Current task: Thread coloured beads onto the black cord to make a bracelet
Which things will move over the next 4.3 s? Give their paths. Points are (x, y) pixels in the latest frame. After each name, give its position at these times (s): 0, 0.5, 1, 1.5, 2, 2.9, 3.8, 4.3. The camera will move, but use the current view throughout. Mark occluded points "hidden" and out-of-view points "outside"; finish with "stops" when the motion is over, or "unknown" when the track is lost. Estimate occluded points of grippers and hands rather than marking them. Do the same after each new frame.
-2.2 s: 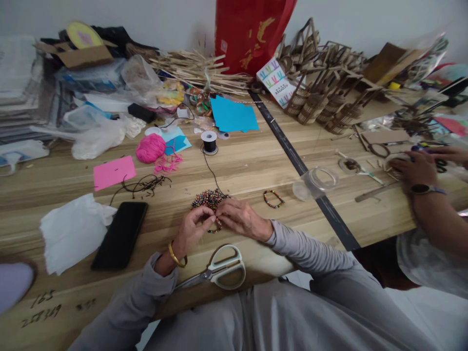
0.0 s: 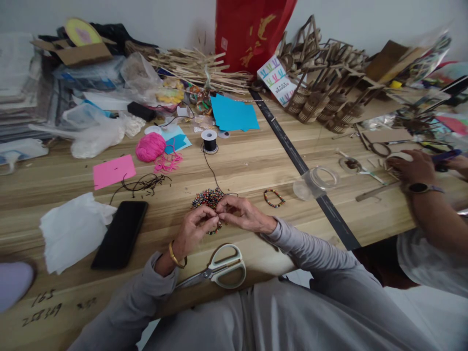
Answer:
beaded black cord bracelet: (215, 225) (215, 222) (218, 219) (219, 217) (219, 215) (218, 218) (218, 222) (219, 226)

